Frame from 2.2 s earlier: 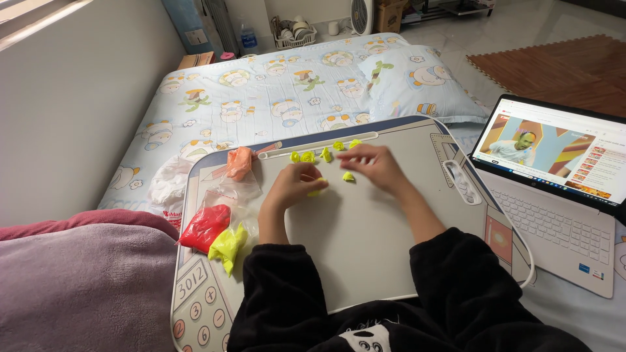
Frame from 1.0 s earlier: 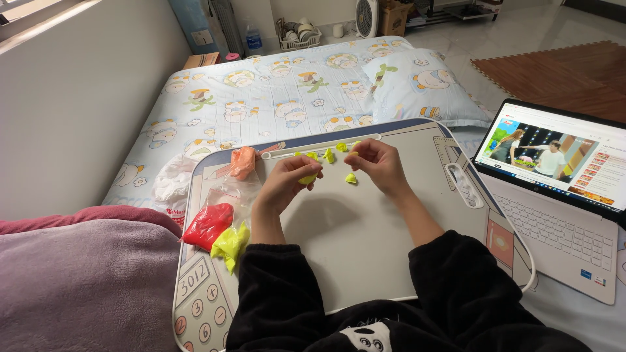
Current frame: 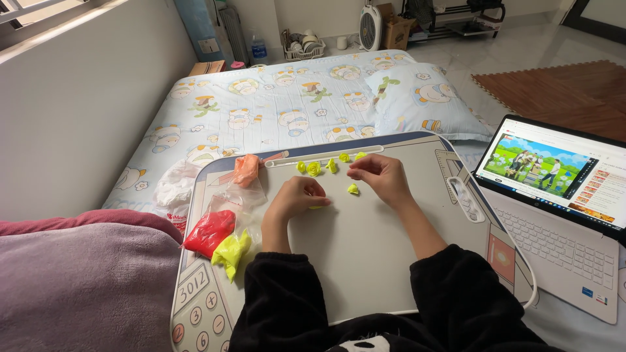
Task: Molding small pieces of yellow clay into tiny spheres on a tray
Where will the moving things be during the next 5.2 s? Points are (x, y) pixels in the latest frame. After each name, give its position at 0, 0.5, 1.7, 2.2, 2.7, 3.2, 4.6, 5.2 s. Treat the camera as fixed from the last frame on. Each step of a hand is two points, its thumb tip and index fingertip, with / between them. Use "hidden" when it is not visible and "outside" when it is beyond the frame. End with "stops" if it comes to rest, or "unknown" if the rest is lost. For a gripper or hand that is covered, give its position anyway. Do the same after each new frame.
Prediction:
tiny yellow clay petal: hidden hidden hidden (318, 187) (318, 184) (345, 159) (344, 163) (344, 171)
left hand: (328, 203)/(321, 198) (327, 205)/(321, 200) (290, 151)/(320, 137) (273, 160)/(306, 142) (279, 154)/(315, 139) (337, 161)/(340, 152) (346, 169)/(345, 167) (346, 179)/(340, 172)
right hand: (351, 172)/(351, 167) (351, 172)/(350, 168) (320, 188)/(319, 181) (320, 189)/(317, 185) (323, 190)/(321, 180) (352, 163)/(349, 160) (351, 164)/(348, 160) (347, 173)/(348, 169)

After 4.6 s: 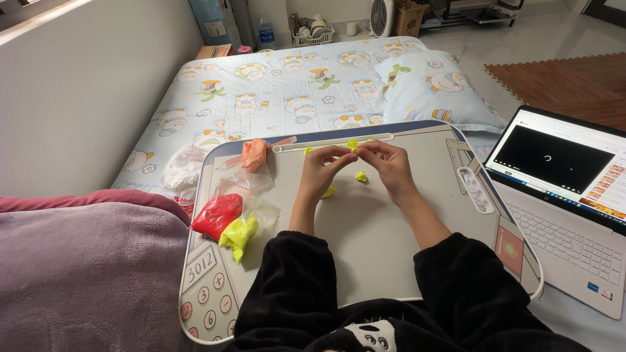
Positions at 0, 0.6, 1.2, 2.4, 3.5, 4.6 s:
left hand: (354, 156)/(353, 154) (354, 166)/(348, 159) (352, 164)/(348, 160) (359, 169)/(352, 161) stops

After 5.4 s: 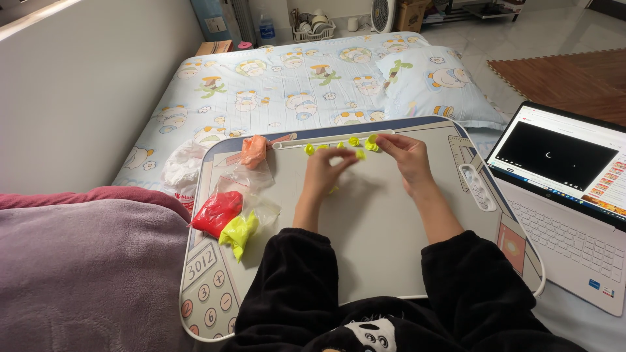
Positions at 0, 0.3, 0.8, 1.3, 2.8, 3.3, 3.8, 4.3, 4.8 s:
yellow clay lump: (334, 190) (334, 190) (334, 190) (334, 190) (334, 190) (334, 190) (334, 190) (326, 180) (324, 180)
small yellow clay rose: (359, 154) (342, 131) (346, 133) (351, 136) (351, 137) (356, 150) (353, 173) stops
tiny yellow clay petal: (373, 139) (358, 134) (353, 135) hidden hidden hidden hidden hidden hidden
left hand: (356, 158)/(353, 154) (341, 140)/(339, 133) (345, 142)/(342, 135) (351, 145)/(348, 132) (351, 147)/(351, 137) (353, 159)/(350, 152) (347, 178)/(345, 168) (334, 176)/(331, 173) (332, 171)/(334, 172)
right hand: (379, 142)/(377, 137) (364, 138)/(361, 133) (358, 138)/(356, 132) (363, 135)/(358, 135) (367, 141)/(359, 141) (382, 135)/(374, 135) (392, 131)/(385, 132) (341, 176)/(338, 168) (336, 176)/(336, 168)

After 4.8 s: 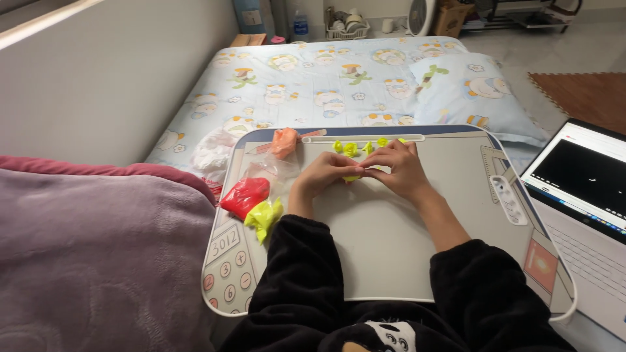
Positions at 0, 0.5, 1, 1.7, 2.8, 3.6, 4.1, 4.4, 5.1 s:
left hand: (358, 170)/(360, 171) (360, 164)/(360, 169) (353, 184)/(349, 178) (353, 183)/(350, 174) (362, 175)/(357, 169) (353, 181)/(350, 173) (351, 159)/(347, 155) (349, 155)/(345, 152) (327, 128)/(362, 113)
right hand: (363, 176)/(363, 168) (379, 151)/(381, 151) (381, 155)/(380, 147) (381, 151)/(376, 150) (367, 168)/(367, 164) (384, 150)/(376, 145) (374, 157)/(369, 164) (366, 161)/(365, 169) (359, 158)/(360, 153)

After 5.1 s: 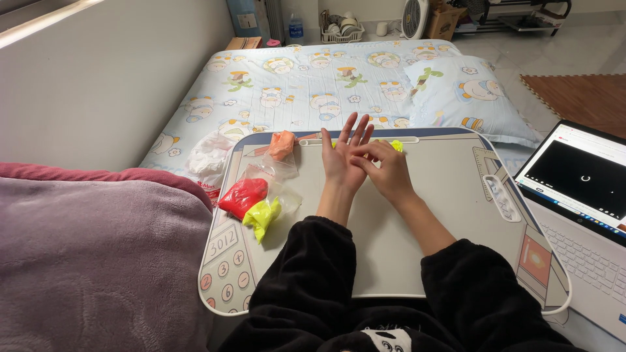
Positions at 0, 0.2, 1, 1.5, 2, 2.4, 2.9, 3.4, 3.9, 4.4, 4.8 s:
tiny yellow clay petal: hidden (350, 158) (349, 158) (349, 157) (350, 157) (378, 134) (382, 133) (380, 141) stops
left hand: (322, 130)/(356, 115) (315, 132)/(345, 116) (307, 133)/(345, 118) (306, 135)/(343, 120) (314, 126)/(351, 114) (357, 124)/(370, 121) (376, 137)/(379, 130) (377, 145)/(377, 132) (375, 146)/(376, 145) (380, 155)/(377, 145) (375, 147)/(374, 145)
right hand: (353, 160)/(355, 155) (352, 161)/(356, 157) (356, 161)/(341, 155) (360, 157)/(350, 156) (354, 161)/(352, 154) (382, 137)/(380, 133) (385, 137)/(383, 131) (381, 140)/(381, 142) (386, 139)/(382, 128) (382, 144)/(381, 143) (391, 140)/(382, 133)

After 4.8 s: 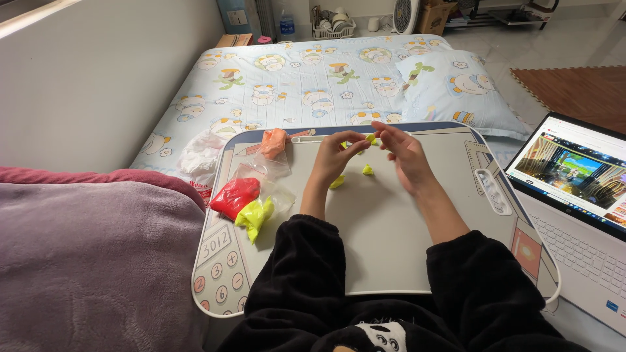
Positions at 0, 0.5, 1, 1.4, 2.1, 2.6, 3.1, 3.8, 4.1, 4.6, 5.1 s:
small yellow clay rose: (367, 170) (367, 170) (367, 170) (367, 170) (367, 170) (367, 170) (367, 170) (370, 171) (372, 171) (368, 133) (368, 127)
tiny yellow clay petal: (371, 138) (372, 141) (374, 145) (373, 148) (374, 142) (370, 142) (388, 133) stops
left hand: (369, 143)/(367, 141) (376, 155)/(370, 147) (373, 152)/(370, 150) (374, 152)/(369, 150) (373, 147)/(371, 145) (369, 147)/(369, 145) (357, 171)/(357, 161) (361, 171)/(362, 167) (365, 174)/(363, 169) (363, 142)/(363, 134) (364, 135)/(366, 126)
right hand: (384, 136)/(375, 129) (376, 140)/(375, 140) (380, 141)/(375, 137) (376, 146)/(376, 145) (379, 141)/(376, 138) (375, 146)/(373, 142) (393, 136)/(392, 134) stops

